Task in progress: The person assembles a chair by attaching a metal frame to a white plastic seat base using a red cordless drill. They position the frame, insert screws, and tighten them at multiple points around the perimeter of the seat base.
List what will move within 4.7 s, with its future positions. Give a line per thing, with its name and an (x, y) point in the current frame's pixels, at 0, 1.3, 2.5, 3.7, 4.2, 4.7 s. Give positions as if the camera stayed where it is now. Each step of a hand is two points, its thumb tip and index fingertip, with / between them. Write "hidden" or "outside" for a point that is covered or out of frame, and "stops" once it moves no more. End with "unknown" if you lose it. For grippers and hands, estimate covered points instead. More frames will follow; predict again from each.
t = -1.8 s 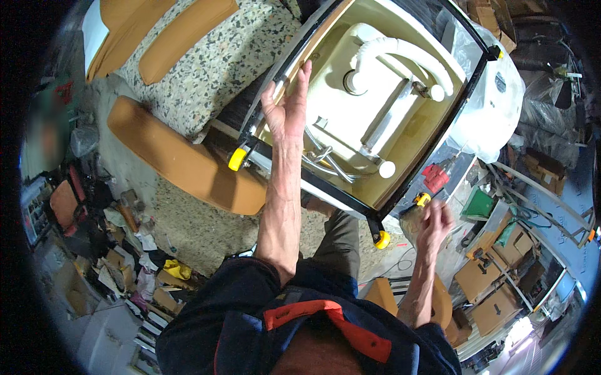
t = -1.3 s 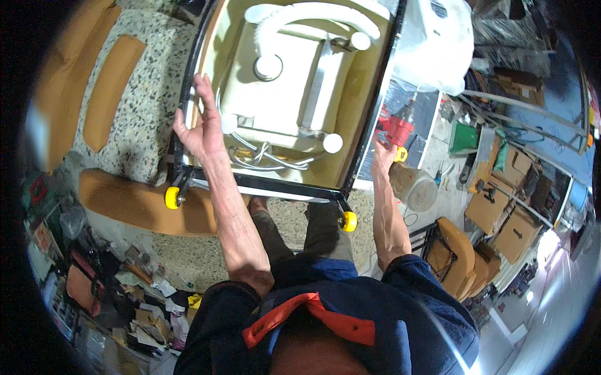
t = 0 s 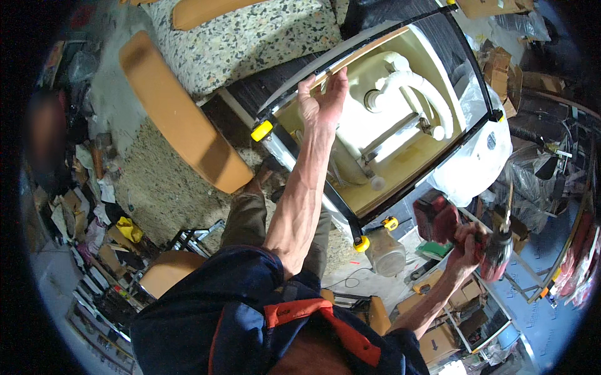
red cordless drill: (474, 239) (406, 113) (376, 53) (381, 60) stops
long brass screw: (511, 192) (329, 71) hidden hidden hidden hidden
right hand: (466, 237)/(473, 229) (389, 122)/(394, 114) (375, 71)/(368, 55) (378, 76)/(367, 60) stops

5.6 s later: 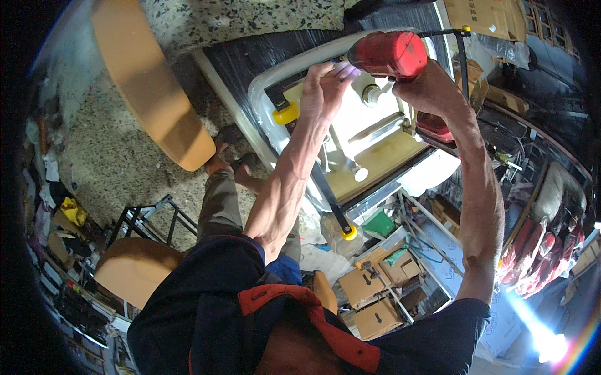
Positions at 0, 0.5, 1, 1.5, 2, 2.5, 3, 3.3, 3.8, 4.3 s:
red cordless drill: (402, 67) (401, 69) (394, 62) (456, 98) (369, 298) (299, 320) (283, 318) (295, 318) (315, 311) (348, 305)
left hand: (326, 65)/(333, 59) (326, 64)/(340, 58) (324, 62)/(335, 59) (337, 172)/(343, 161) (260, 244)/(261, 236) (351, 243)/(350, 242) (331, 220)/(330, 216) (332, 223)/(332, 220) (359, 275)/(360, 273) (400, 306)/(400, 302)
right hand: (402, 85)/(395, 70) (404, 86)/(397, 73) (397, 85)/(395, 68) (430, 110)/(434, 113) (368, 290)/(370, 289) (301, 317)/(299, 313) (284, 315)/(282, 312) (295, 315)/(296, 310) (314, 308)/(316, 303) (334, 297)/(338, 293)

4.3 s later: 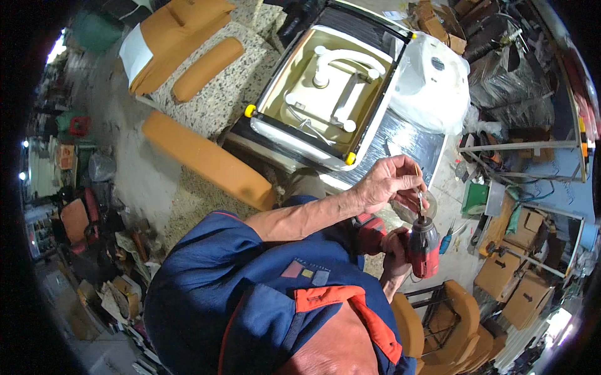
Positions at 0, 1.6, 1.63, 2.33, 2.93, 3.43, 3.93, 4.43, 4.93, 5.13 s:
red cordless drill: (413, 244) (426, 143) (429, 147) (397, 88) (376, 70) (371, 88) (368, 51) (349, 38) (342, 35) (340, 34)
black metal frame with yellow wheels: (299, 135) (301, 143) (300, 143) (294, 142) (290, 139) (290, 134) (272, 106) stops
long brass screw: (418, 176) (425, 82) (425, 84) (375, 46) (341, 25) (328, 50) (330, 26) (310, 25) (304, 27) (302, 29)
left hand: (415, 180)/(416, 178) (310, 47)/(297, 43) (311, 47)/(298, 41) (305, 50)/(296, 51) (303, 47)/(296, 50) (303, 59)/(293, 57) (295, 44)/(306, 50) (286, 51)/(291, 51) (292, 51)/(294, 51) (293, 50)/(294, 52)
right hand: (390, 240)/(394, 234) (410, 139)/(414, 133) (413, 140)/(417, 135) (377, 89)/(379, 90) (359, 72)/(360, 70) (353, 94)/(355, 91) (353, 58)/(355, 61) (338, 44)/(343, 46) (333, 41)/(338, 41) (330, 41)/(336, 40)

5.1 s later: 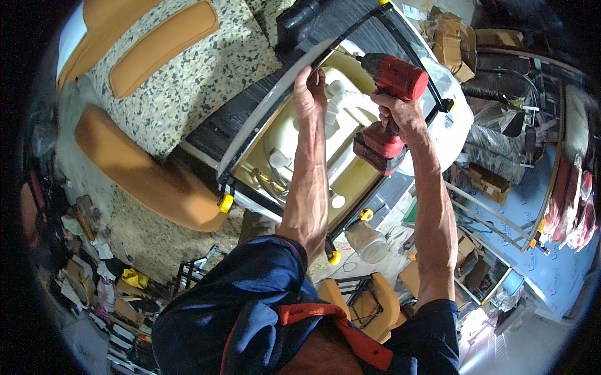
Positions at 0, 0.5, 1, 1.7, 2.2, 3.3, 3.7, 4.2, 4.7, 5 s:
red cordless drill: (392, 94) (391, 49) (376, 37) (369, 38) (367, 41) (373, 45) (418, 81) (384, 290) (350, 320) (349, 329)
left hand: (306, 67)/(304, 65) (306, 68)/(304, 65) (307, 69)/(305, 69) (307, 69)/(306, 69) (307, 69)/(306, 69) (308, 66)/(307, 67) (302, 65)/(303, 65) (355, 113)/(350, 107) (378, 247)/(377, 245) (368, 241)/(366, 238)
right hand: (373, 97)/(381, 98) (376, 66)/(385, 68) (372, 59)/(378, 60) (368, 62)/(375, 63) (368, 63)/(376, 64) (370, 68)/(377, 69) (392, 89)/(400, 96) (375, 289)/(376, 282) (345, 318)/(344, 313) (342, 327)/(340, 322)

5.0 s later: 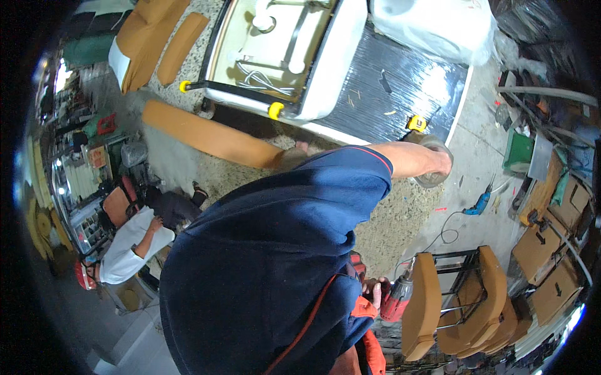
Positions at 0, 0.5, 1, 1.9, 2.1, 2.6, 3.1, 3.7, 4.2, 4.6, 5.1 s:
red cordless drill: (390, 293) (380, 307) (384, 292) (305, 156) (262, 140) (220, 88) (375, 92) (384, 78) (279, 1) (247, 1) (217, 22)
black metal frame with yellow wheels: (244, 93) (244, 93) (244, 93) (244, 93) (244, 93) (234, 97) (258, 95) (245, 95) (168, 103) stops
long brass screw: hidden hidden hidden (154, 97) (139, 83) (195, 8) outside outside outside (214, 26) (202, 63)
left hand: (435, 167)/(434, 164) (423, 156)/(424, 153) (434, 183)/(428, 180) (157, 107)/(159, 95) (139, 100)/(143, 83) (210, 58)/(199, 58) (225, 80)/(218, 74) (220, 80)/(215, 74) (223, 69)/(227, 67) (212, 76)/(227, 67) (215, 79)/(227, 70)
right hand: (377, 288)/(378, 280) (373, 294)/(375, 287) (383, 282)/(388, 275) (278, 152)/(282, 141) (239, 143)/(250, 132) (211, 101)/(222, 89) (341, 83)/(344, 90) (353, 85)/(357, 80) (267, 20)/(273, 16) (243, 18)/(249, 13) (219, 35)/(222, 31)

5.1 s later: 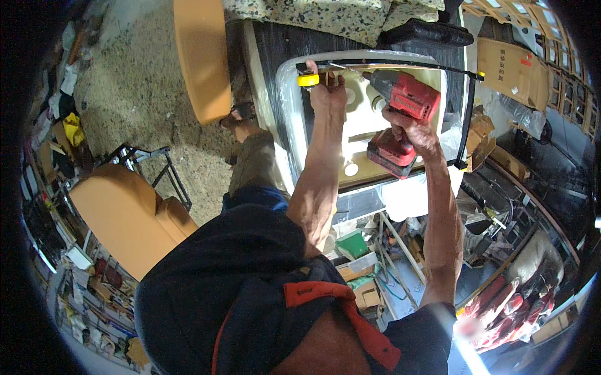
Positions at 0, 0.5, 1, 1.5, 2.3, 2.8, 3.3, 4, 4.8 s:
red cordless drill: (404, 111) (406, 79) (384, 53) (382, 54) (382, 56) (367, 53) stops
long brass screw: (336, 66) (323, 67) hidden hidden hidden hidden hidden hidden hidden
left hand: (303, 63)/(316, 69) (307, 66)/(315, 70) (310, 66)/(318, 70) (306, 65)/(314, 73) (314, 62)/(325, 71) (314, 56)/(321, 49) (330, 61)/(332, 57) (352, 84)/(342, 77) (354, 65)/(348, 62)
right hand: (387, 116)/(391, 113) (391, 94)/(395, 92) (378, 78)/(385, 77) (382, 76)/(383, 78) (386, 78)/(384, 81) (376, 74)/(382, 80) (381, 75)/(383, 78) (375, 77)/(384, 84) (378, 77)/(380, 80)

